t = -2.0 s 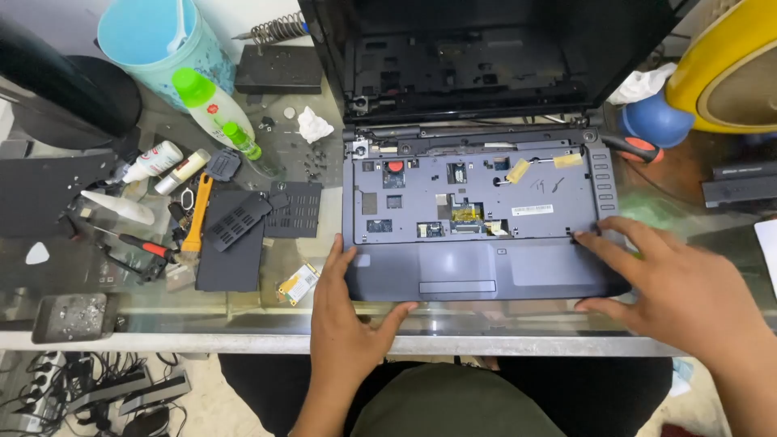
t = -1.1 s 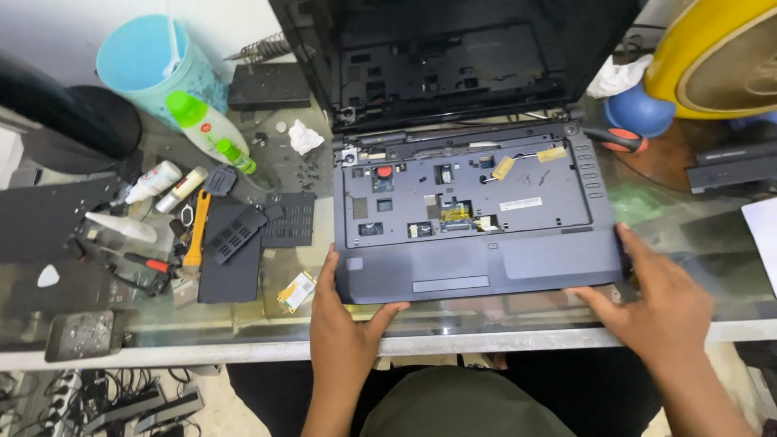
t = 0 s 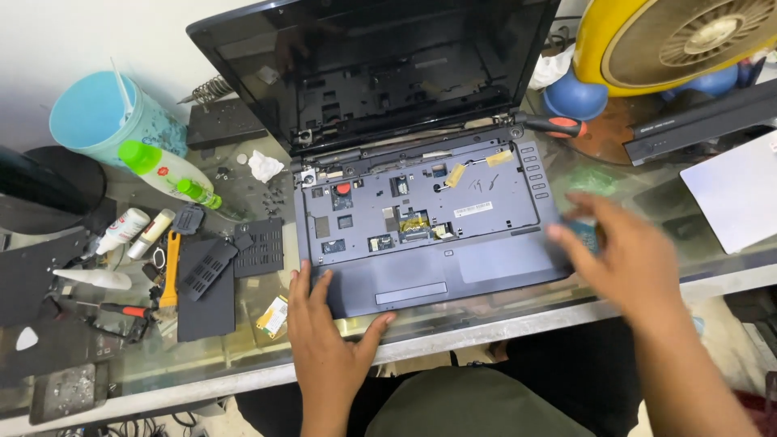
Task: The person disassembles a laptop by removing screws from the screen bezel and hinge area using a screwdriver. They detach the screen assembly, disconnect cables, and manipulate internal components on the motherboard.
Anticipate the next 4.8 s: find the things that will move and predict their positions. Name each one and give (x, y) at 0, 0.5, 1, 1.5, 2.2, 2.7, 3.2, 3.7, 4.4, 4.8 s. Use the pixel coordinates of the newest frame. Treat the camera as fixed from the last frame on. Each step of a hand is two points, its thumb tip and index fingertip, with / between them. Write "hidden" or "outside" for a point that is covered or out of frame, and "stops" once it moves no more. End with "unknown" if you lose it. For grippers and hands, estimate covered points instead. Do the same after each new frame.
left hand: (390, 316)/(331, 274) (390, 312)/(344, 271) outside (433, 13)/(388, 45) outside/(380, 29) (421, 65)/outside (299, 334)/(267, 321) (421, 416)/(421, 407) (466, 401)/(473, 384) (458, 399)/(474, 368)
right hand: (553, 233)/(569, 198) (534, 157)/(530, 133) (529, 152)/(525, 136) (527, 157)/(524, 140) (529, 164)/(506, 130) (555, 154)/(536, 122) (572, 191)/(577, 146) (703, 239)/(705, 234) (629, 276)/(631, 273) (582, 265)/(581, 252)

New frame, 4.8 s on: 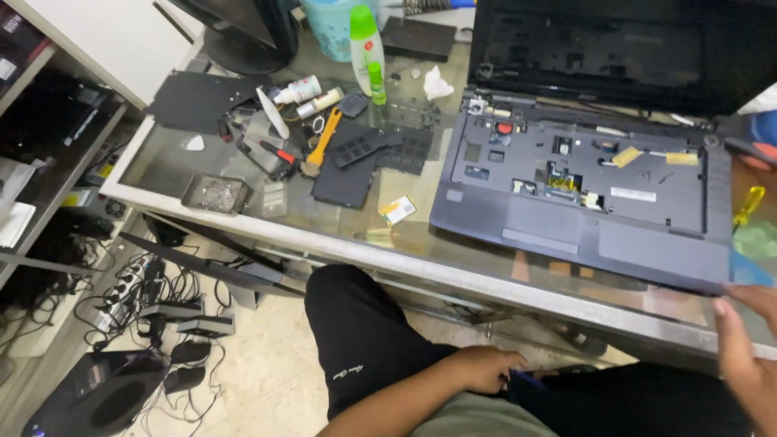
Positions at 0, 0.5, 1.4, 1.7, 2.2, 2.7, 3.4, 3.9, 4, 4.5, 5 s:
open dark grey laptop: (589, 140) (589, 140) (589, 140) (585, 130) (589, 128) (606, 117) (597, 143) (598, 143) (599, 141) (593, 138) (593, 137)
crumpled white tissue: (437, 84) (452, 85) (658, 164) (684, 181) (655, 200) (719, 200) hidden hidden hidden hidden hidden
left hand: (503, 384)/(529, 366) (426, 94)/(458, 74) (633, 158)/(614, 107) (544, 159)/(584, 137) (541, 162)/(581, 138) (539, 123)/(539, 96) (486, 239)/(442, 181) (482, 240)/(448, 191) (483, 237)/(448, 192) (477, 232)/(445, 188) (478, 230)/(438, 182)
right hand: (724, 303)/(727, 291) (698, 327)/(705, 316) (662, 158)/(661, 146) (706, 174)/(685, 167) (667, 203)/(663, 200) (699, 197)/(694, 192) (594, 281)/(594, 247) (603, 264)/(633, 290) (607, 261)/(638, 295) stops

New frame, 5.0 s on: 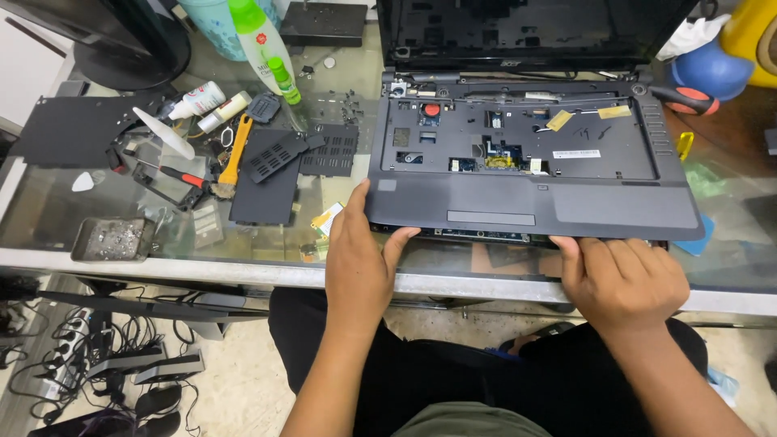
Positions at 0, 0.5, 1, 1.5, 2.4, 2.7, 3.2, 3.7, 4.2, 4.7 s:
open dark grey laptop: (516, 109) (519, 107) (523, 109) (537, 96) (530, 90) (523, 89) (603, 2) (591, 19) (590, 9) (582, 26)
small yellow-handled screwdriver: (685, 146) (685, 146) (685, 146) (685, 146) (696, 89) (661, 107) (649, 121) (673, 105) (648, 139) (628, 138)
left hand: (415, 230)/(364, 184) (415, 228)/(362, 190) (421, 242)/(375, 187) (465, 235)/(420, 177) (613, 124)/(618, 78) (621, 110)/(620, 76) outside outside outside outside
right hand: (558, 235)/(593, 266) (560, 235)/(593, 256) (700, 258)/(684, 244) (662, 176)/(690, 155) (683, 102)/(678, 86) (650, 117)/(662, 82) (663, 133)/(685, 122) (646, 99)/(620, 113) (633, 117)/(637, 136) (615, 144)/(614, 144)

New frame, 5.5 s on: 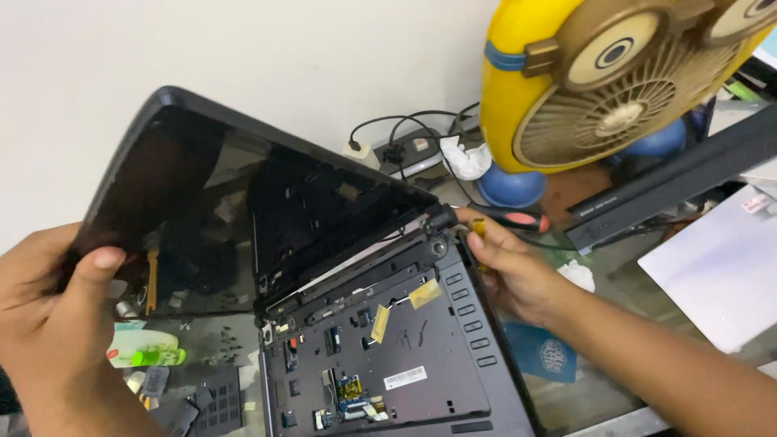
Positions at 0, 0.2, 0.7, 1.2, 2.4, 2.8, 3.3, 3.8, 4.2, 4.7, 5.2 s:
open dark grey laptop: (352, 306) (350, 299) (338, 291) (317, 303) (297, 343) (297, 343) (301, 339) (306, 340) (297, 340) (302, 334) (313, 324)
small yellow-handled screwdriver: (478, 229) (479, 231) (471, 244) (455, 252) (463, 260) (463, 259) (466, 258) (480, 247) (480, 255) (488, 243) (473, 221)
left hand: (115, 246)/(107, 233) (99, 237)/(83, 217) (64, 236)/(55, 215) (44, 234)/(67, 209) (41, 230)/(65, 212) (39, 227)/(63, 211) (39, 230)/(63, 213) (53, 238)/(74, 222) (56, 258)/(72, 243) (65, 251)/(76, 240) (164, 229)/(168, 228)
right hand: (467, 243)/(445, 222) (465, 241)/(444, 210) (454, 255)/(429, 224) (433, 269)/(399, 229) (443, 279)/(414, 226) (440, 277)/(413, 226) (444, 279)/(418, 229) (465, 266)/(441, 225) (462, 278)/(428, 234) (472, 266)/(445, 224) (445, 239)/(442, 218)

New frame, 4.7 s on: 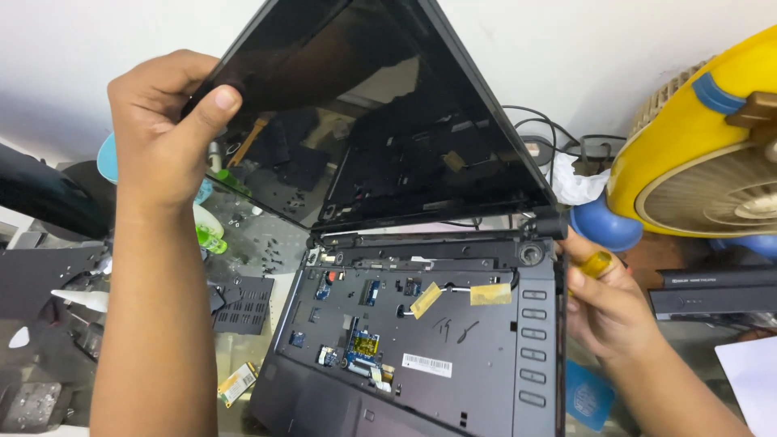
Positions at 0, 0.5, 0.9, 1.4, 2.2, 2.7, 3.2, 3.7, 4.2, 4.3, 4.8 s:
open dark grey laptop: (415, 267) (416, 264) (441, 275) (477, 279) (453, 256) (458, 257) (455, 251) (420, 266) (441, 275) stops
small yellow-handled screwdriver: (595, 263) (574, 238) (644, 224) (659, 220) (650, 221) (660, 234) (678, 237) (668, 244) (500, 257) (458, 261) (458, 259)
long dark plastic hinge cover strip: (425, 251) (425, 251) (425, 251) (425, 251) (464, 251) (467, 243) (463, 241) (426, 244) (443, 256) (439, 255) (449, 251)
left hand: (234, 90)/(238, 87) (340, 110)/(334, 112) (413, 142)/(402, 124) (430, 196)/(451, 161) (519, 311)/(551, 259) (493, 282)/(520, 243) (466, 277)/(496, 230) (328, 267)/(357, 232) (357, 268)/(359, 256) stops
right hand: (571, 278)/(550, 229) (540, 244)/(537, 224) (589, 249)/(626, 253) (606, 243)/(618, 230) (636, 241)/(636, 213) (651, 254)/(644, 224) (667, 256)/(666, 226) (658, 264)/(632, 220) (473, 268)/(472, 255) (434, 271)/(434, 254) (442, 263)/(442, 244)

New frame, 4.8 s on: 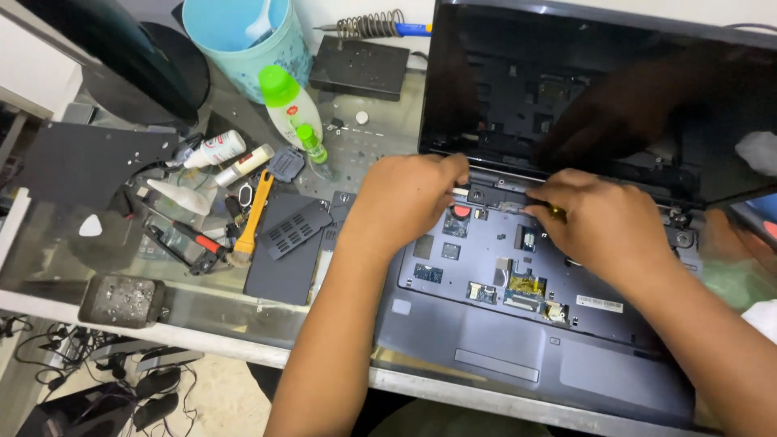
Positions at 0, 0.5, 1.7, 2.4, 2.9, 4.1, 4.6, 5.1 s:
open dark grey laptop: (540, 225) (544, 230) (538, 236) (547, 230) stops
small yellow-handled screwdriver: (556, 211) (513, 235) hidden (508, 214) (607, 218) hidden hidden outside
long dark plastic hinge cover strip: (540, 200) (545, 201) (535, 202) (546, 196) (555, 198) (562, 198) (567, 203) (764, 310)
left hand: (439, 194)/(453, 180) (440, 192)/(459, 187) (443, 197)/(453, 173) (459, 200)/(467, 179) (468, 200)/(478, 183) (428, 166)/(428, 160) (429, 172)/(431, 161) (444, 176)/(442, 162)
right hand: (536, 211)/(534, 191) (514, 216)/(505, 220) (483, 208)/(483, 219) (499, 199)/(506, 201) (581, 219)/(594, 186) (620, 205)/(614, 194) (669, 247)/(657, 236) outside

